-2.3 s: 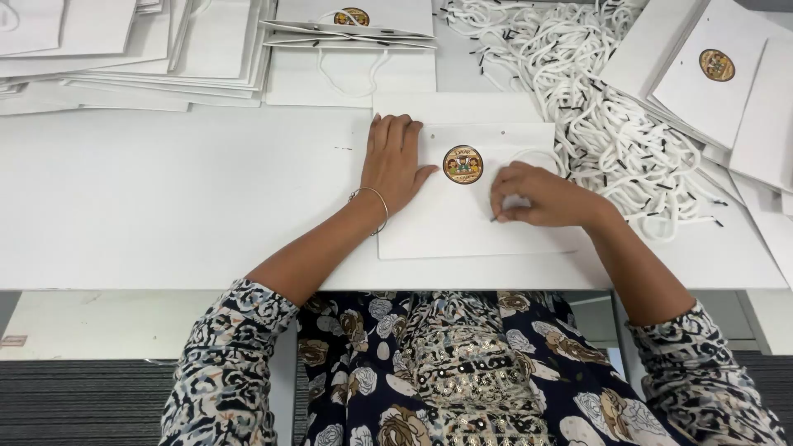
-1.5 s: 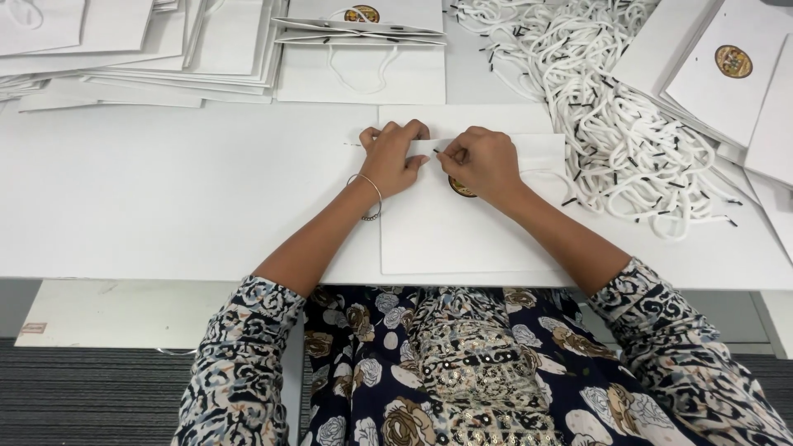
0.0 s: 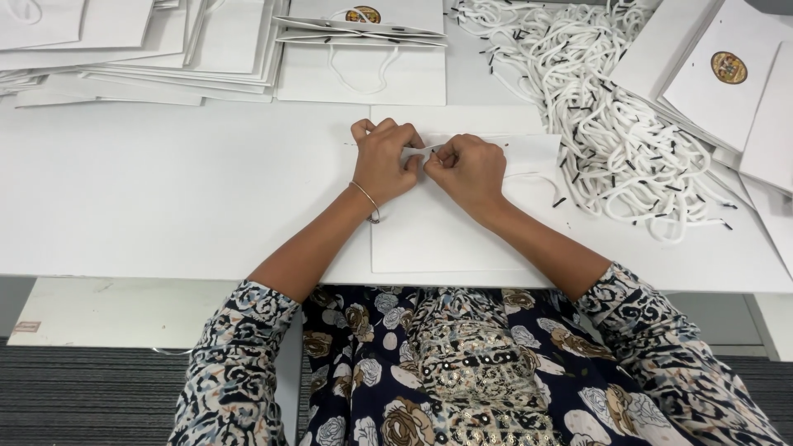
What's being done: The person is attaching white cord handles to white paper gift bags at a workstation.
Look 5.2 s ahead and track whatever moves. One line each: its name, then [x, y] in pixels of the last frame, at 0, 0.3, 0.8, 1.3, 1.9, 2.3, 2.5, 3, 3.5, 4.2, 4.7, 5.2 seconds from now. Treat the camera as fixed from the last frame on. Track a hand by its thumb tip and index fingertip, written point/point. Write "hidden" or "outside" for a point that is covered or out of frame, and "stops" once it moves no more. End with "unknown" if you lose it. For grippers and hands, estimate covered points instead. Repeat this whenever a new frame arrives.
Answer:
white paper gift bag with round logo: [466, 198] [467, 198] [467, 199] [466, 199] [466, 199] [467, 201] [461, 189] [455, 179] stops
white cord handle with black tips: [513, 176] [514, 175] [513, 176] [520, 179] [522, 179] [522, 179] [464, 184] [447, 176] [450, 176] [497, 167] stops
left hand: [411, 158]/[416, 151] [413, 160]/[417, 151] [414, 160]/[419, 150] [418, 157]/[424, 153] [426, 158]/[428, 163] [427, 157]/[426, 163] [416, 146]/[417, 152] [405, 138]/[409, 143] [404, 137]/[408, 135] stops
right hand: [436, 158]/[446, 162] [436, 160]/[446, 164] [433, 154]/[443, 159] [433, 153]/[446, 132] [442, 161]/[444, 155] [442, 167]/[443, 153] [433, 149]/[437, 144] [424, 134]/[418, 125] [425, 165]/[417, 128] [415, 162]/[419, 156] [419, 141]/[432, 145] [417, 139]/[429, 145]

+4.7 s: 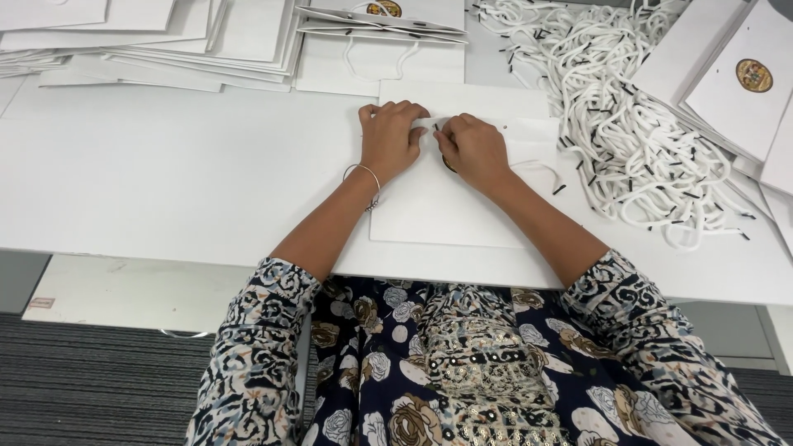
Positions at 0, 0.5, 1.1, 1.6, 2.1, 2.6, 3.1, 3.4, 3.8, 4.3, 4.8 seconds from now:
white cord handle with black tips: [515, 165] [512, 165] [512, 165] [520, 164] [520, 163] [522, 164] [522, 166] [473, 146] [486, 130] [496, 164] [424, 233]
left hand: [419, 130]/[425, 122] [418, 129]/[425, 123] [421, 129]/[427, 121] [425, 133]/[425, 129] [426, 134]/[422, 133] [424, 135]/[418, 136] [427, 132]/[419, 129] [424, 133]/[424, 121] [444, 146]/[444, 100] [478, 213]/[466, 122] [480, 161]/[470, 121]
right hand: [437, 136]/[450, 140] [435, 134]/[447, 140] [433, 130]/[443, 129] [436, 131]/[434, 109] [438, 133]/[437, 126] [436, 143]/[432, 129] [440, 149]/[450, 141] [462, 127]/[464, 136] [472, 101]/[462, 116] [543, 81]/[540, 106] [476, 198]/[471, 189]

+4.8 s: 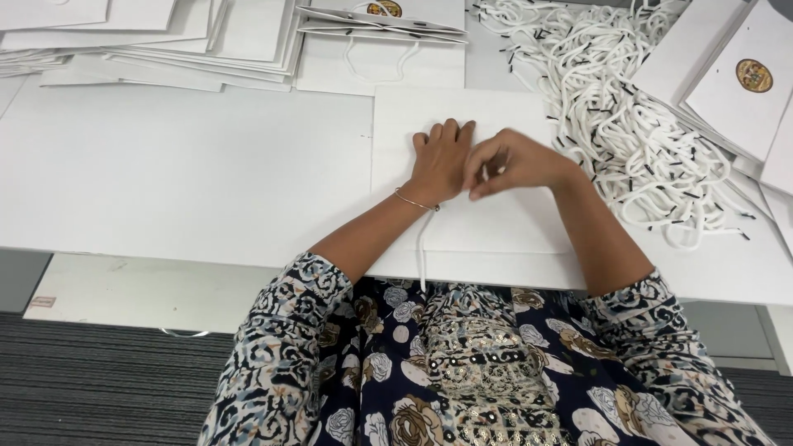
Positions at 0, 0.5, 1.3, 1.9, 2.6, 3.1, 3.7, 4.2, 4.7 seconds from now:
white cord handle with black tips: [424, 233] [436, 254] [493, 152] [491, 157] [485, 161] [490, 162] [493, 151] [477, 180] [469, 179]
left hand: [479, 161]/[470, 121] [479, 153]/[475, 124] [481, 158]/[476, 117] [483, 159]/[475, 131] [481, 156]/[477, 136] [482, 158]/[477, 137] [467, 146]/[476, 136] [474, 143]/[468, 137] [477, 138]/[477, 131]
right hand: [476, 198]/[471, 189] [435, 289]/[434, 279] [509, 131]/[515, 123] [501, 135]/[514, 128] [501, 139]/[504, 127] [509, 125]/[519, 107] [520, 125]/[535, 126] [512, 160]/[520, 167] [496, 169]/[502, 128]

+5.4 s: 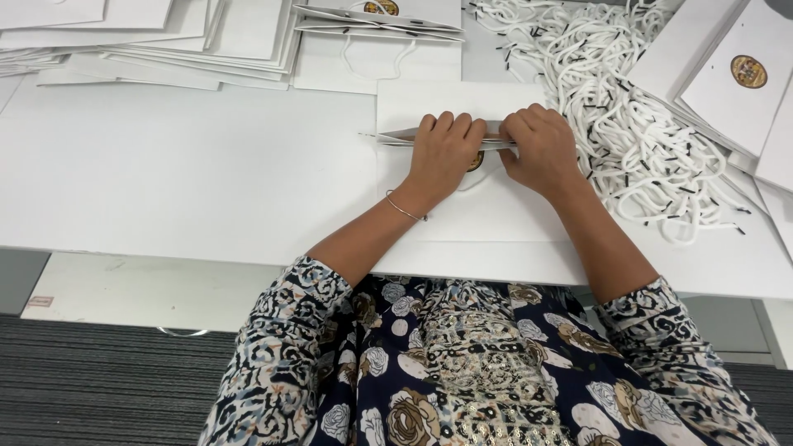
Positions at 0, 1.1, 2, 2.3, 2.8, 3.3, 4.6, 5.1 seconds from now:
white cord handle with black tips: hidden hidden [631, 78] [642, 22] [529, 99] [527, 97] [526, 106] [530, 107]
left hand: [471, 136]/[472, 133] [432, 115]/[428, 117] [429, 125]/[430, 112] [428, 123]/[430, 112] [429, 124]/[433, 112] [431, 124]/[434, 114] [429, 122]/[432, 119] [431, 121]/[434, 112]
right hand: [510, 145]/[511, 141] [493, 167]/[509, 168] [639, 81]/[636, 74] [660, 28]/[652, 19] [452, 93]/[450, 93] [457, 99]/[445, 99] [442, 121]/[445, 103] [443, 112]/[445, 105]

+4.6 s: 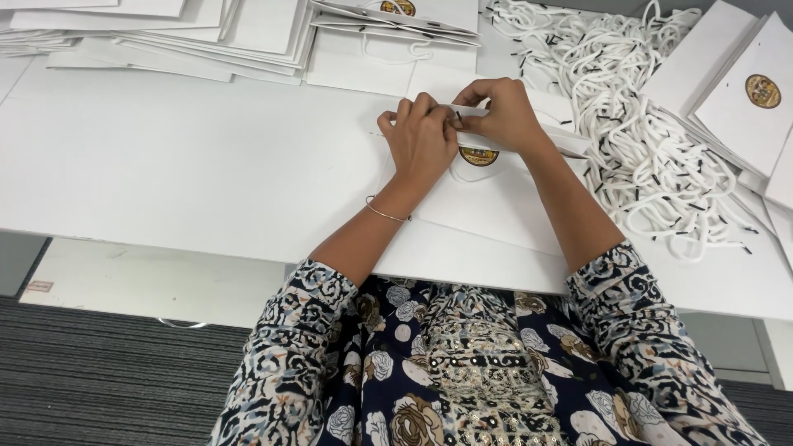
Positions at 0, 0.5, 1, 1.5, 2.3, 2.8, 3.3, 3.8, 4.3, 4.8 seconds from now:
white cord handle with black tips: [541, 114] [545, 116] [482, 94] [499, 75] [480, 82] [477, 87] [486, 100] [491, 105] stops
left hand: [444, 125]/[447, 122] [446, 124]/[450, 115] [445, 127]/[449, 119] [449, 124]/[460, 108] [483, 157]/[509, 142] [489, 177]/[505, 151] [489, 192]/[523, 146] stops
right hand: [457, 125]/[460, 107] [459, 116]/[461, 108] [465, 103]/[460, 96] [501, 70]/[517, 50] [539, 87]/[542, 38] [506, 131]/[506, 123] [543, 116]/[534, 111] [542, 121]/[538, 112] [543, 123]/[540, 112] [539, 125]/[536, 118]

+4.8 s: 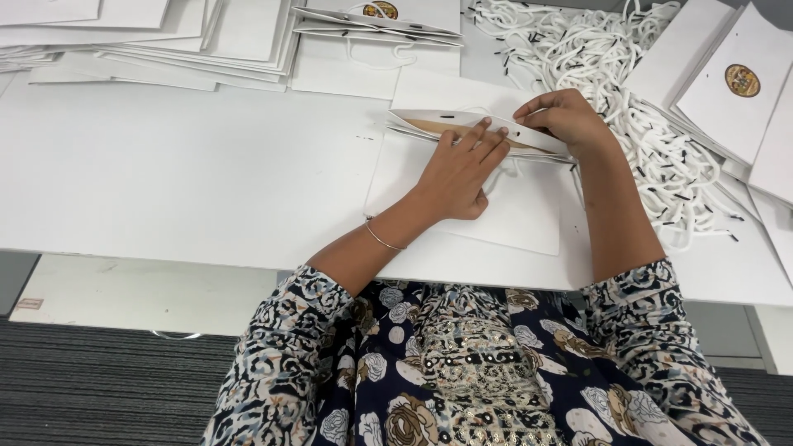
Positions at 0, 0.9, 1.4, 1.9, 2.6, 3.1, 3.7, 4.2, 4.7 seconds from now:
white paper gift bag with round logo: [472, 167] [472, 167] [471, 167] [476, 162] [489, 179] [484, 98] [414, 35] [298, 11] outside
white cord handle with black tips: [475, 108] [476, 109] [483, 110] [551, 89] hidden hidden hidden hidden hidden
left hand: [474, 192]/[502, 143] [476, 190]/[501, 140] [475, 189]/[501, 141] [475, 191]/[500, 142] [485, 145]/[486, 104] [409, 81]/[355, 47] [376, 68]/[360, 44] unknown
right hand: [524, 122]/[520, 115] [518, 131]/[516, 123] [524, 113]/[514, 115] [559, 93]/[570, 82] [538, 151]/[531, 140] [553, 106]/[550, 95] [567, 69]/[555, 64] [551, 88]/[545, 82] [540, 100]/[538, 89]

